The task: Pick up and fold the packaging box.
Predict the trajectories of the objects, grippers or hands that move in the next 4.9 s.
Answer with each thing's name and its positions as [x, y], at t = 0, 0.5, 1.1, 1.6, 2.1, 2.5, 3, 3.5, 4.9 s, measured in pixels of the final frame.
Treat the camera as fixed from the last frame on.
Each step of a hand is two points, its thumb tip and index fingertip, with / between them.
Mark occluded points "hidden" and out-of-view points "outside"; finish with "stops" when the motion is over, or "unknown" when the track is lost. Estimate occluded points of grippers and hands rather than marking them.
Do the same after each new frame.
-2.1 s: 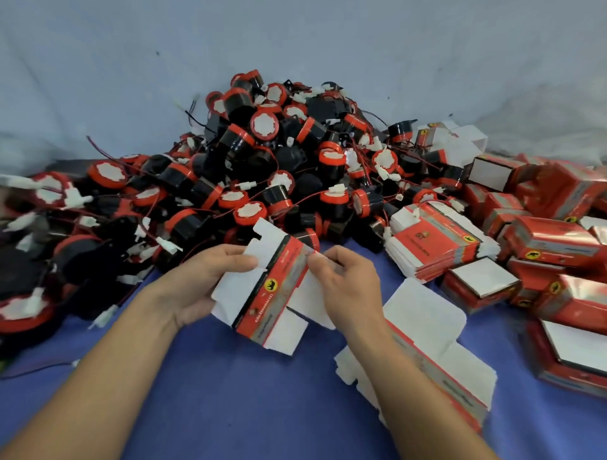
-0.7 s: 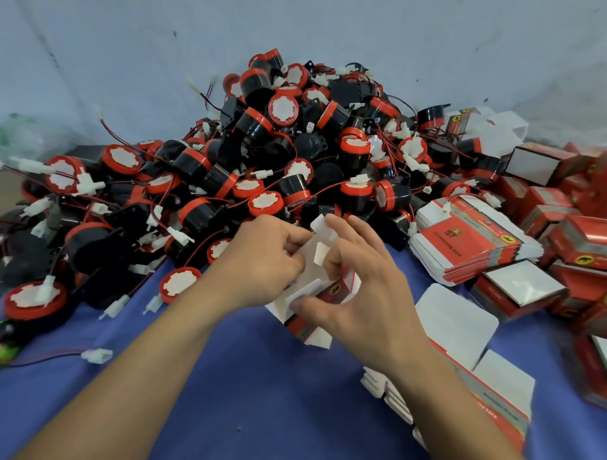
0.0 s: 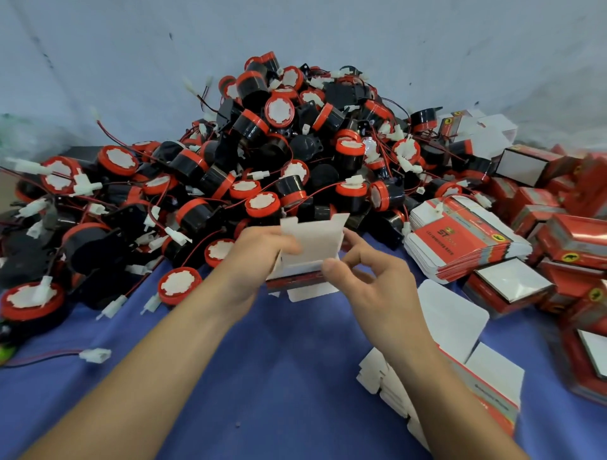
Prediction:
red and white packaging box: [305, 264] [310, 267] [304, 275] [305, 282] [307, 286] [323, 274] [332, 257] [332, 271] [335, 266]
left hand: [296, 249]/[310, 252] [296, 251]/[315, 253] [311, 246]/[325, 251] [298, 278]/[325, 247] [303, 267]/[323, 236] [292, 236]/[323, 235] [315, 249]/[338, 211] [318, 274]/[341, 245] [319, 248]/[337, 237]
right hand: [319, 267]/[336, 282] [336, 256]/[333, 251] [351, 260]/[339, 242] [354, 248]/[336, 236] [331, 264]/[323, 252] [345, 263]/[347, 250] [349, 255]/[351, 226] [345, 269]/[355, 255] [342, 256]/[358, 225]

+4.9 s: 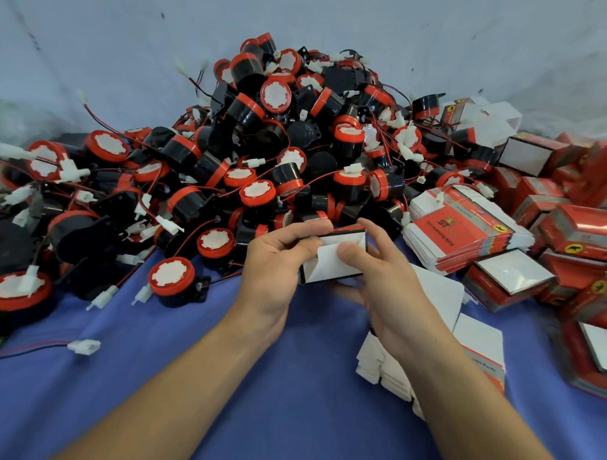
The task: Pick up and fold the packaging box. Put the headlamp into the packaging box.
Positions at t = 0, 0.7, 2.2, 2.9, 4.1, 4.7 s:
red and white packaging box: [332, 256] [340, 246] [324, 251] [321, 267] [307, 265] [291, 286]
black and red wired headlamp: [349, 184] [349, 184] [349, 184] [349, 184] [423, 122] [301, 243]
left hand: [316, 238]/[333, 227] [335, 246]/[324, 211] [287, 199]/[302, 208] [308, 235]/[330, 228] [285, 237]/[301, 228] [290, 232]/[306, 227]
right hand: [339, 246]/[356, 214] [348, 247]/[361, 205] [354, 230]/[303, 258] [349, 243]/[336, 272] [388, 133]/[431, 109] [286, 274]/[280, 211]

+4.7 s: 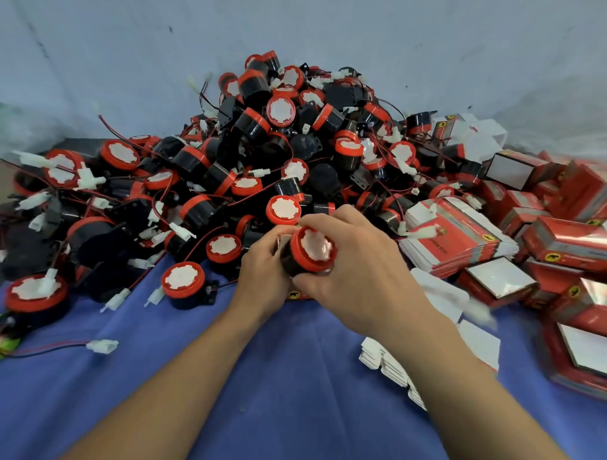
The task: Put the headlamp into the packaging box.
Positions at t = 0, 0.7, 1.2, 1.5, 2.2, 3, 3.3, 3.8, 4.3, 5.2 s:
red and white packaging box: [297, 290] [309, 291] [315, 274] [324, 272] [333, 281] stops
black and red wired headlamp: [309, 250] [320, 257] [313, 280] [319, 269] [325, 280] stops
left hand: [296, 239]/[311, 235] [295, 247]/[328, 233] [311, 266]/[320, 229] [322, 269]/[311, 222] [320, 280]/[335, 247] [320, 280]/[338, 249] [326, 279]/[341, 248] [323, 283]/[342, 252] [328, 280]/[344, 250] [326, 282]/[340, 254]
right hand: [295, 278]/[290, 221] [308, 283]/[319, 244] [335, 278]/[313, 273] [365, 262]/[337, 244] [369, 264]/[346, 273] [350, 303]/[341, 293] [351, 290]/[340, 284] [359, 297]/[364, 307] [357, 276]/[351, 280] [367, 270]/[349, 280]

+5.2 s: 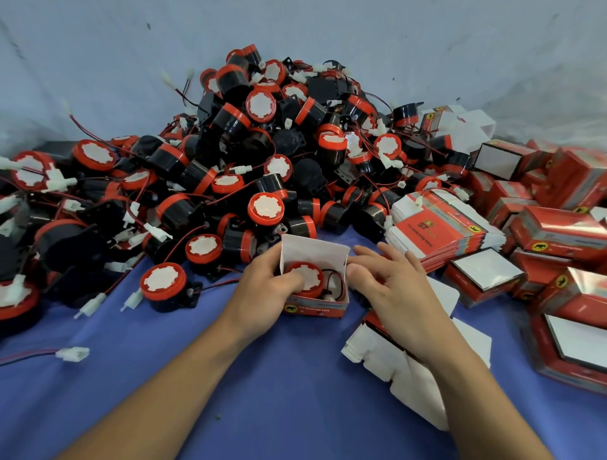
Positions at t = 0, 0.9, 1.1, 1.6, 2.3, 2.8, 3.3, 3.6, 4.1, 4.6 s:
red and white packaging box: [315, 283] [311, 285] [317, 283] [320, 285] [318, 296] [318, 296] [322, 297] [324, 296] [326, 295] [318, 295]
black and red wired headlamp: [304, 279] [302, 278] [309, 278] [320, 286] hidden hidden hidden hidden hidden hidden
left hand: [307, 279]/[322, 250] [279, 244]/[316, 245] [297, 260]/[317, 246] [316, 278]/[320, 229] [307, 302]/[327, 276] [312, 289]/[323, 271] [309, 295]/[319, 273] [300, 311]/[318, 281] [314, 310]/[323, 281] [318, 293]/[317, 250]
right hand: [349, 266]/[332, 277] [322, 275]/[337, 271] [336, 267]/[341, 265] [330, 271]/[331, 255] [341, 305]/[318, 269] [332, 289]/[318, 268] [333, 295]/[323, 267] [335, 287]/[323, 269] [335, 281]/[320, 254] [324, 292]/[315, 257]

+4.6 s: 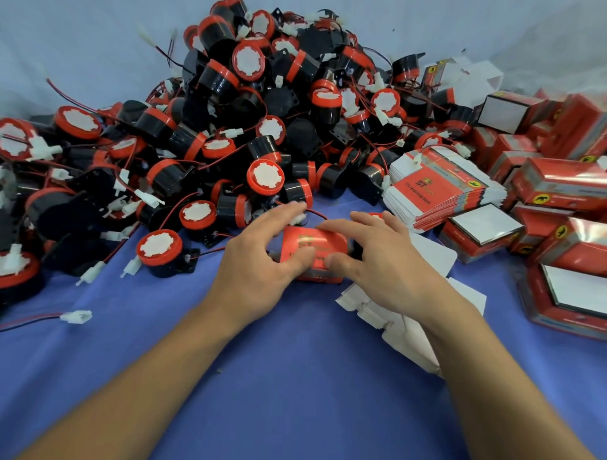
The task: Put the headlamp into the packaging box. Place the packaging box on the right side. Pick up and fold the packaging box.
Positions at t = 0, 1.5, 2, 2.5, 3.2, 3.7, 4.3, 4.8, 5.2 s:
red and white packaging box: [314, 254] [409, 202] hidden hidden hidden hidden hidden hidden hidden
red and white packaging box: [415, 304] [415, 304] [415, 304] [415, 304] [375, 260] [318, 211] [324, 230] [302, 231] [278, 238]
black and red wired headlamp: [370, 228] [370, 228] [369, 232] [318, 197] [261, 200] stops
left hand: [314, 253]/[311, 209] [324, 195]/[332, 178] [376, 247]/[368, 202] [309, 213]/[305, 172] [311, 241]/[323, 211] [270, 201]/[271, 181] [344, 225]/[333, 179] [301, 201]/[309, 166] [270, 214]/[288, 171]
right hand: [320, 251]/[311, 218] [413, 212]/[422, 172] [401, 244]/[395, 225] [359, 334]/[366, 291] [362, 242]/[347, 255] [351, 177]/[334, 182] [328, 193]/[304, 192] [327, 199]/[325, 160] [310, 237]/[316, 242]

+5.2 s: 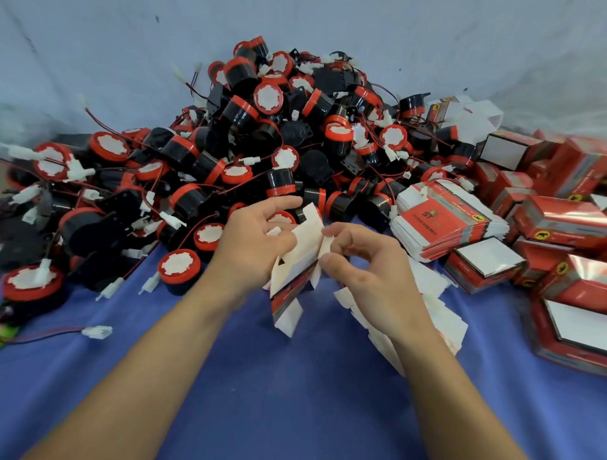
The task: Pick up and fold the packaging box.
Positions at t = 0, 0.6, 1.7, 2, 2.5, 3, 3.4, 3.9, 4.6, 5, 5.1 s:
red and white packaging box: [298, 266] [304, 274] [286, 290] [307, 290] [294, 328] [294, 299] [296, 301] [293, 301] [301, 286] [306, 263] [304, 268]
left hand: [286, 239]/[304, 200] [279, 242]/[309, 229] [282, 210]/[310, 257] [316, 251]/[339, 252] [318, 306]/[339, 267] [305, 287]/[328, 250] [308, 271]/[328, 253] [304, 282]/[328, 254] [271, 259]/[303, 242] [288, 253]/[317, 234] [281, 262]/[318, 237]
right hand: [323, 263]/[330, 269] [337, 270]/[349, 284] [317, 257]/[297, 252] [330, 245]/[332, 210] [331, 284]/[298, 275] [335, 252]/[313, 249] [310, 253]/[299, 252] [326, 262]/[305, 253] [322, 268]/[316, 251] [330, 256]/[329, 238] [323, 257]/[320, 237]

